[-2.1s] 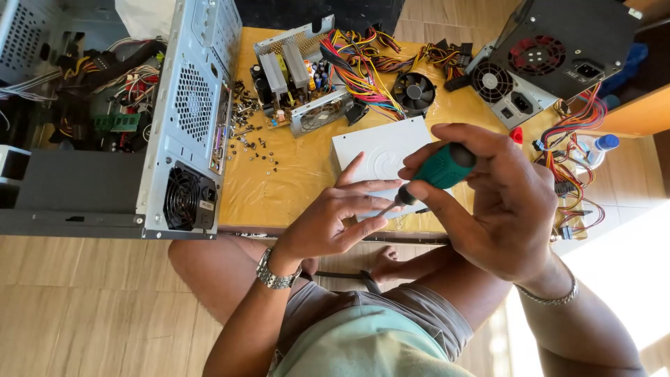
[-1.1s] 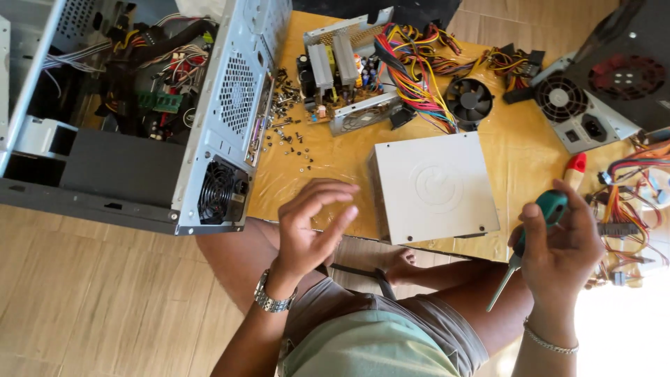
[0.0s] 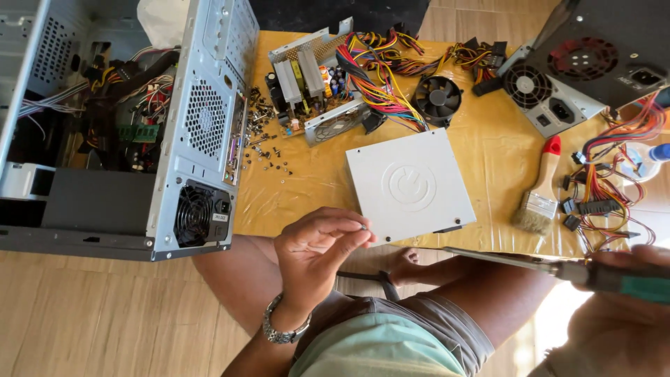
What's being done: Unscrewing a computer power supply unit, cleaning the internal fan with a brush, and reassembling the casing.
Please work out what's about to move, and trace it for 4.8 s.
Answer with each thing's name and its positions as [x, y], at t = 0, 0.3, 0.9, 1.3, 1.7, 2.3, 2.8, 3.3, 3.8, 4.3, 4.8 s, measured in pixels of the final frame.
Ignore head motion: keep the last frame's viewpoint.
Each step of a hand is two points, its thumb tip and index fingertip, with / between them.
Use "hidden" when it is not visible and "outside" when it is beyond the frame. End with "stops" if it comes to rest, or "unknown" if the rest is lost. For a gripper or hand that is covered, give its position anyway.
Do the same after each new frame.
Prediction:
green-handled screwdriver: [597, 278] [558, 272] [550, 267] [529, 255] [517, 212] [423, 112] [403, 112] [384, 117] [384, 106] [377, 109] [373, 105]
light grey power supply unit: [410, 186] [410, 186] [410, 186] [410, 186] [410, 186] [409, 185] [405, 187] [401, 196] [406, 199] stops
small dark screw: [364, 227] [395, 251] [398, 250] [391, 249] [382, 222] [334, 149] [330, 154] [329, 169] hidden hidden hidden
left hand: [366, 236]/[361, 229] [396, 259]/[390, 250] [399, 262]/[395, 252] [390, 259]/[387, 249] [390, 241]/[375, 213] [365, 175]/[346, 147] [368, 183]/[343, 154] [361, 177]/[342, 146] [368, 154]/[374, 150] [367, 155]/[375, 152] [364, 157]/[365, 157]
right hand: outside/[634, 249] [653, 309]/outside [641, 297]/[658, 246] [599, 264]/[624, 252] [580, 219]/[650, 171] [454, 101]/[493, 48] [418, 101]/[458, 42] [333, 131]/[404, 84] [334, 124]/[383, 105] [342, 133]/[350, 112] [334, 134]/[373, 113]

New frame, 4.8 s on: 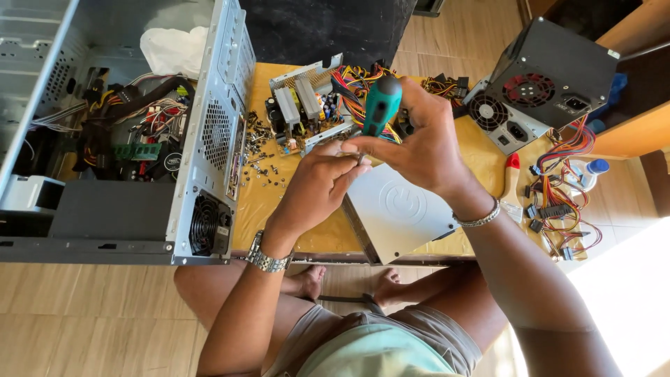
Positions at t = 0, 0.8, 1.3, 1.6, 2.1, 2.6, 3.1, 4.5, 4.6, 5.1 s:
green-handled screwdriver: [374, 123] [358, 127] [360, 125] [374, 128] [375, 124] [372, 120] [387, 130] [482, 181] [478, 194] [472, 224]
left hand: [365, 168]/[364, 169] [361, 168]/[365, 173] [360, 165]/[365, 171] [366, 166]/[372, 172] [365, 169]/[369, 172] [372, 187]/[361, 173] [357, 178]/[361, 167] [271, 188]/[271, 176] [273, 187]/[273, 174] [294, 182]/[293, 182]
right hand: [344, 146]/[376, 128] [348, 147]/[355, 121] [346, 149]/[342, 129] [352, 146]/[350, 123] [347, 147]/[357, 130] [349, 141]/[355, 117] [360, 134]/[354, 93] [475, 192]/[486, 185] [476, 204]/[477, 203] [476, 234]/[471, 234]

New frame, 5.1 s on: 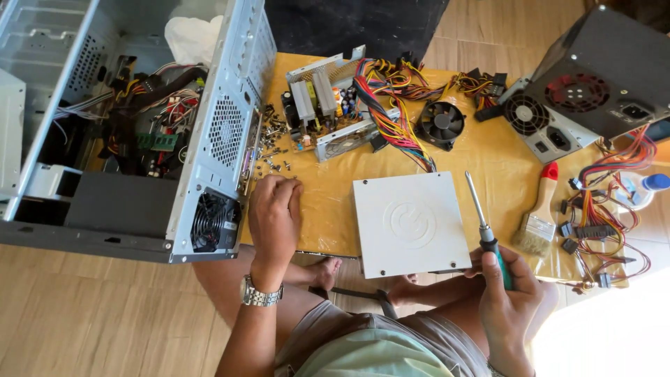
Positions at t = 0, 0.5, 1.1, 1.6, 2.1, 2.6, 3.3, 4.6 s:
green-handled screwdriver: [488, 241] [477, 295] [464, 298] [479, 286] [510, 261] [559, 171] [515, 131] [482, 112]
small dark screw: hidden [362, 244] [382, 257] [387, 260] [403, 249] [453, 180] stops
left hand: [299, 184]/[298, 183] [366, 254]/[359, 244] [379, 262]/[380, 256] [389, 268]/[387, 257] [416, 290]/[408, 228] [435, 270]/[427, 236] [432, 249]/[428, 222] [457, 162]/[450, 169]
right hand: [491, 253]/[487, 251] [482, 313]/[500, 289] [464, 314]/[484, 292] [515, 314]/[527, 287] [569, 271]/[579, 250] [603, 163]/[666, 131] [523, 120]/[577, 54] [457, 136]/[500, 101]

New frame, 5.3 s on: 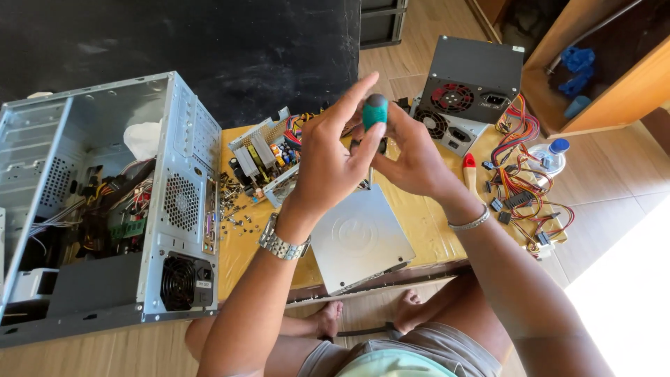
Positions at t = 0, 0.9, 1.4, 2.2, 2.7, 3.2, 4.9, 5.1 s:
green-handled screwdriver: [373, 134] [367, 133] [371, 132] [374, 138] [365, 140] [402, 140] [432, 174] [418, 198]
small dark screw: [370, 187] [366, 186] [366, 187] [359, 183] [349, 188] [376, 188] stops
left hand: [380, 124]/[376, 79] [385, 112]/[383, 94] [387, 116]/[393, 89] [389, 273]/[355, 207] [389, 273]/[354, 207] [381, 280]/[363, 220] [383, 279]/[358, 213] [384, 270]/[342, 203]
right hand: [358, 147]/[358, 127] [363, 153]/[368, 138] [373, 140]/[376, 136] [358, 148]/[368, 105] [358, 137]/[368, 108] [400, 124]/[401, 132] [443, 170]/[471, 171] [418, 209]/[433, 212]

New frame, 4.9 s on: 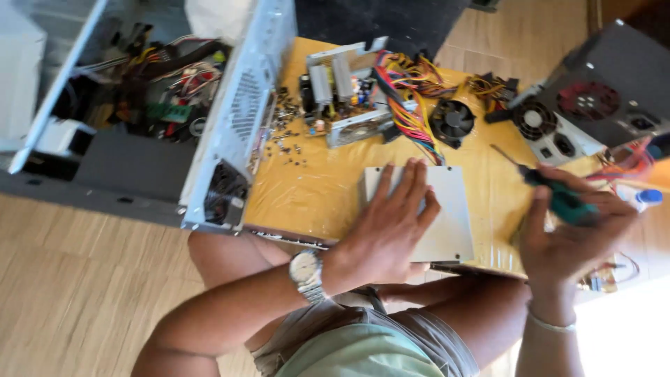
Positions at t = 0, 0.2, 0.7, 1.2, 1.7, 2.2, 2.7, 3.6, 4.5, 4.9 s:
green-handled screwdriver: [542, 184] [514, 199] [530, 189] [528, 185] [559, 196] [523, 220] stops
light grey power supply unit: [419, 214] [424, 208] [427, 210] [409, 218] [418, 212] [428, 221] [452, 232] [448, 211] [450, 206] [454, 209]
wooden paintbrush with red tip: [527, 220] [527, 220] [527, 220] [527, 220] [527, 220] [545, 216] [637, 270] [444, 306] [459, 306] [454, 322]
left hand: [427, 269]/[431, 192] [440, 264]/[425, 177] [417, 258]/[389, 175] [409, 257]/[379, 187] [416, 266]/[392, 207] [406, 273]/[398, 231] [452, 283]/[440, 236] [446, 260]/[436, 214] [450, 252]/[432, 200] [449, 249]/[433, 202]
right hand: [550, 183]/[590, 198] [499, 213]/[517, 224] [494, 222]/[490, 225] [485, 232]/[485, 236] [511, 235]/[505, 240] [537, 233]/[569, 227] [574, 264]/[611, 266] [459, 263]/[453, 260] [475, 268]/[467, 264] [459, 283]/[456, 277]

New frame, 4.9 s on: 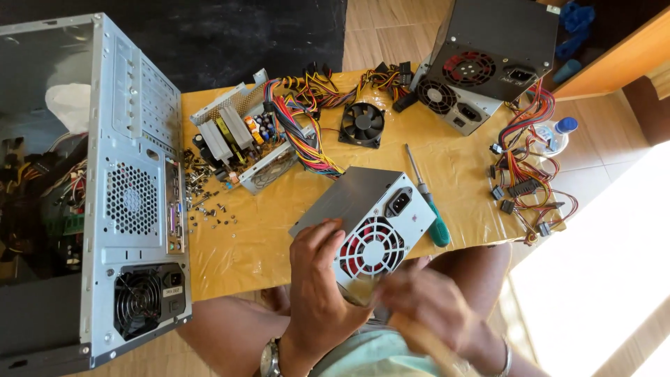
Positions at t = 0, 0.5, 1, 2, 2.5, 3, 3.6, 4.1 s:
light grey power supply unit: [363, 230] [359, 232] [360, 234] [379, 215] [380, 209] [385, 211] stops
wooden paintbrush with red tip: [410, 330] [443, 275] [445, 284] [401, 321] [505, 200] [431, 295] [436, 313] [454, 272]
left hand: [371, 272]/[340, 232] [377, 268]/[341, 231] [377, 280]/[340, 236] [380, 294]/[344, 215] [371, 244]/[358, 211] [381, 261]/[362, 210] [388, 269]/[360, 204] [382, 246]/[358, 203]
right hand: [393, 301]/[390, 293] [423, 242]/[417, 231] [402, 273]/[394, 251] [394, 292]/[384, 274] [439, 208]/[439, 208] [403, 267]/[397, 252] [412, 273]/[412, 268] [430, 245]/[430, 239]

